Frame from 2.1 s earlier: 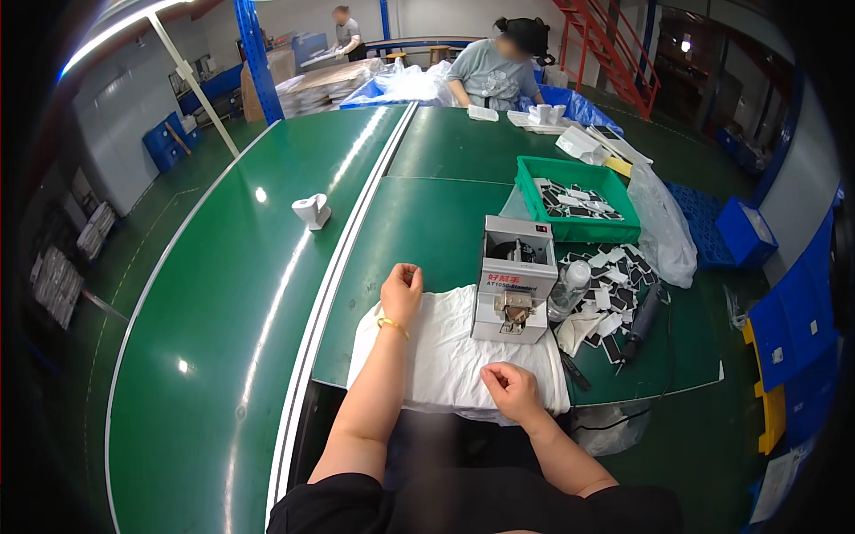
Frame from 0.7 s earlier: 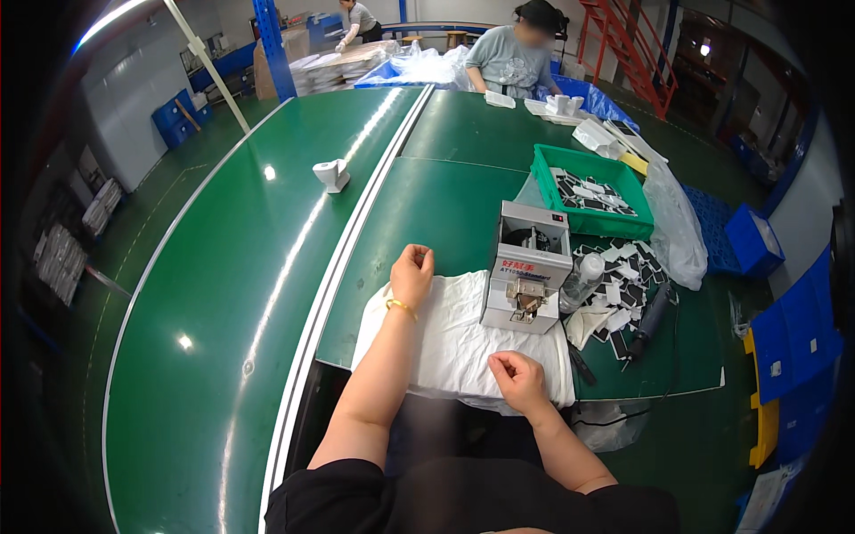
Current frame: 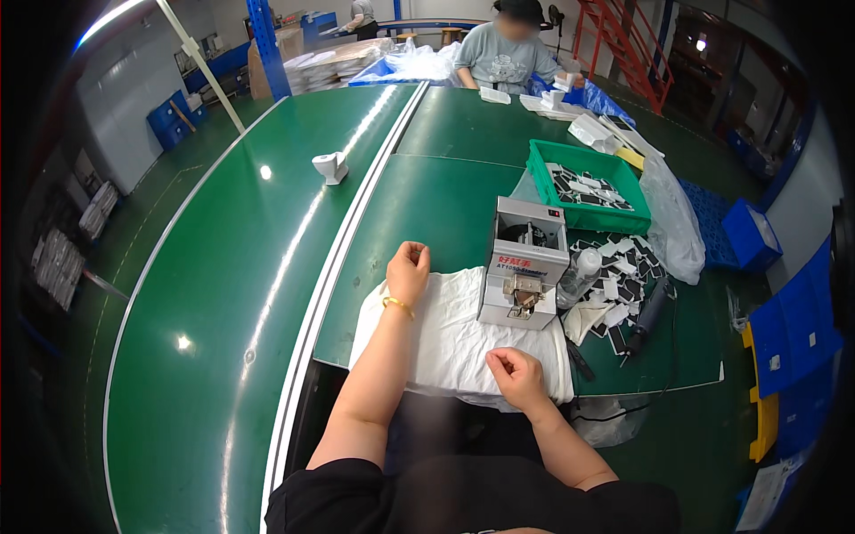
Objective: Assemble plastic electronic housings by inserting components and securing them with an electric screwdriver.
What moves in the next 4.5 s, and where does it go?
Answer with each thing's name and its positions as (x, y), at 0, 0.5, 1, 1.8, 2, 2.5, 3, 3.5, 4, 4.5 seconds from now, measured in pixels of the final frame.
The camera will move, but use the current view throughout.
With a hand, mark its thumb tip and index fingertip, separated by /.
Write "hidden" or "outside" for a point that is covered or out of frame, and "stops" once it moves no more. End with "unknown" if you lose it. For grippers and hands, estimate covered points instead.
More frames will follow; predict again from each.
right hand: (488, 358)/(491, 357) (489, 358)/(491, 356) (489, 358)/(491, 356) (489, 358)/(491, 356) (489, 358)/(491, 356) (489, 358)/(492, 357) (488, 358)/(491, 357) (491, 356)/(492, 355) (500, 348)/(501, 348) (502, 339)/(502, 337)

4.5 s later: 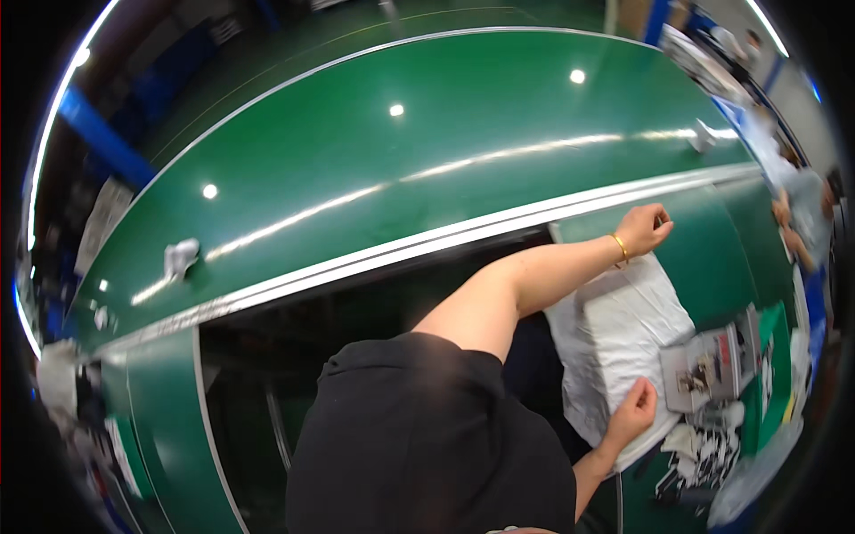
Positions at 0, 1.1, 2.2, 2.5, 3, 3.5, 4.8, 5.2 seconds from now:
white plastic housing: (180, 258) (191, 254) (620, 404) (596, 433) (613, 408) (598, 415) (595, 421) (612, 406)
white battery cover: hidden hidden hidden hidden (703, 444) (672, 447) (623, 424) (628, 412)
left hand: (669, 225)/(662, 224) (191, 255)/(173, 250) (625, 370)/(614, 384) (565, 460)/(652, 423) (602, 450)/(663, 367) (591, 452)/(664, 369) (602, 444)/(669, 381) (595, 439)/(665, 371)
right hand: (640, 380)/(639, 379) (675, 356)/(668, 352) (594, 406)/(656, 407) (634, 439)/(630, 420) (699, 438)/(711, 445) (668, 447)/(696, 432) (632, 425)/(664, 416) (686, 485)/(689, 508)

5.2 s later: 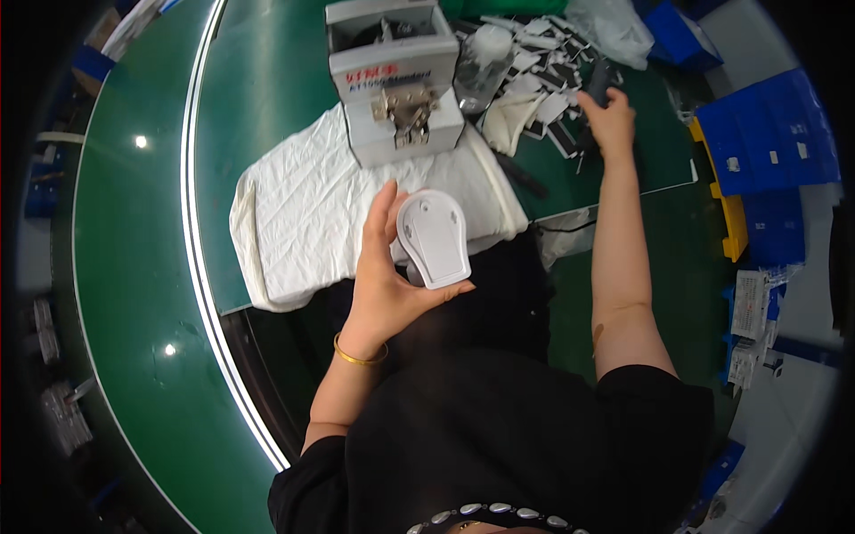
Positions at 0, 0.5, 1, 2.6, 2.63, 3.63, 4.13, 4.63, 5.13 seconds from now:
white battery cover: (437, 244) (448, 247) (451, 248) (455, 247) (455, 248) (451, 245) stops
dark electric screwdriver: (594, 104) (603, 90) outside (531, 157) (530, 158) (565, 105) (608, 118) stops
small white wiping rag: (509, 121) (509, 121) (509, 121) (509, 121) (509, 121) (509, 121) (509, 121) (503, 123) (551, 81)
left hand: (467, 286)/(386, 183) (461, 277)/(455, 216) (466, 276)/(455, 215) (465, 274)/(460, 226) stops
right hand: (577, 98)/(610, 93) (609, 70)/(604, 45) (397, 46)/outside (457, 161)/(476, 80) (457, 161)/(475, 82) (534, 85)/(535, 42) (595, 90)/(601, 93) (502, 124)/(516, 102) (544, 70)/(546, 65)

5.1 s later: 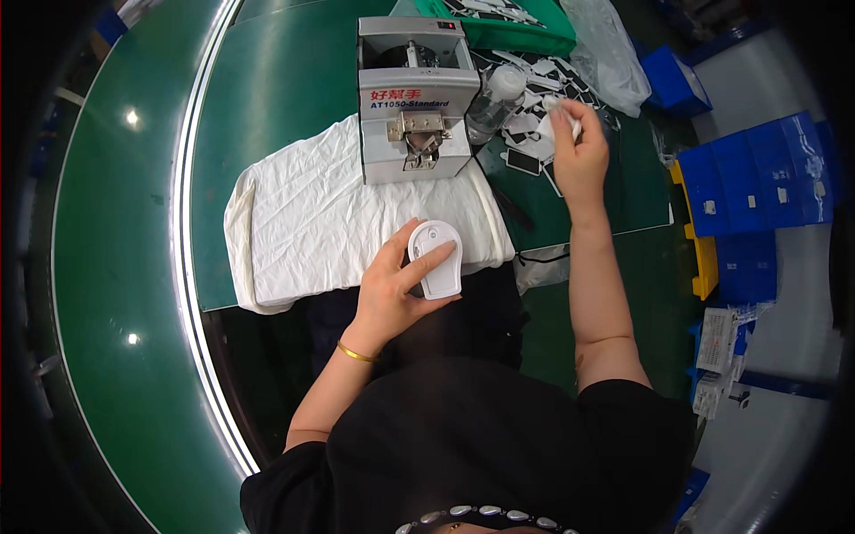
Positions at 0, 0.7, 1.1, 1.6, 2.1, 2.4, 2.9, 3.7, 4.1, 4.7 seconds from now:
white plastic housing: (436, 259) (441, 256) (441, 258) (441, 259) (439, 260) (436, 259) (437, 259) (414, 246) (409, 262) (128, 229)
white battery cover: (438, 267) (445, 263) (447, 266) (449, 268) (446, 269) (441, 265) (441, 266) (409, 241) hidden hidden
small white wiping rag: (558, 125) (530, 91) (466, 226) (457, 234) (445, 219) (489, 228) (480, 259) (514, 185) stops
left hand: (448, 295)/(451, 246) (451, 293)/(459, 249) (455, 297)/(461, 253) (454, 295)/(457, 251) (453, 296)/(457, 254) (452, 295)/(428, 223) (456, 292)/(400, 208) (445, 279)/(360, 191) (398, 284)/(368, 223) (146, 225)/(136, 242)
right hand: (551, 113)/(553, 108) (526, 79)/(524, 71) (467, 213)/(458, 199) (452, 219)/(445, 208) (437, 220)/(432, 209) (473, 223)/(470, 217) (458, 277)/(449, 264) (484, 240)/(495, 193) (424, 297)/(418, 246) (419, 220)/(419, 197)

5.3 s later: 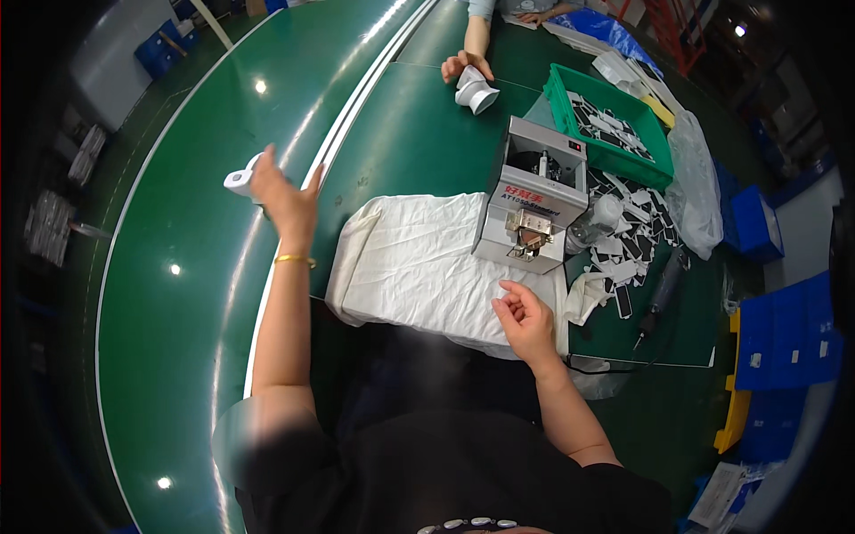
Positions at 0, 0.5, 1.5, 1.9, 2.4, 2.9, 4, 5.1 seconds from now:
white plastic housing: (474, 91) (481, 90) (479, 286) (484, 312) (471, 311) (472, 309) (420, 111) (482, 61)
small white wiping rag: (585, 296) (585, 296) (584, 290) (590, 293) (491, 329) (542, 312) (615, 266) (613, 268)
left hand: (319, 166)/(268, 147) (484, 121)/(453, 87) (426, 319)/(413, 278) (467, 345)/(459, 309) (467, 352)/(463, 313) (465, 347)/(462, 311) (414, 156)/(412, 124) (405, 216)/(396, 193)
right hand: (494, 303)/(501, 285) (492, 312)/(497, 295) (568, 302)/(576, 291) (587, 287)/(593, 279) (489, 322)/(486, 312) (537, 303)/(536, 294) (599, 277)/(604, 273) (616, 276)/(626, 271)

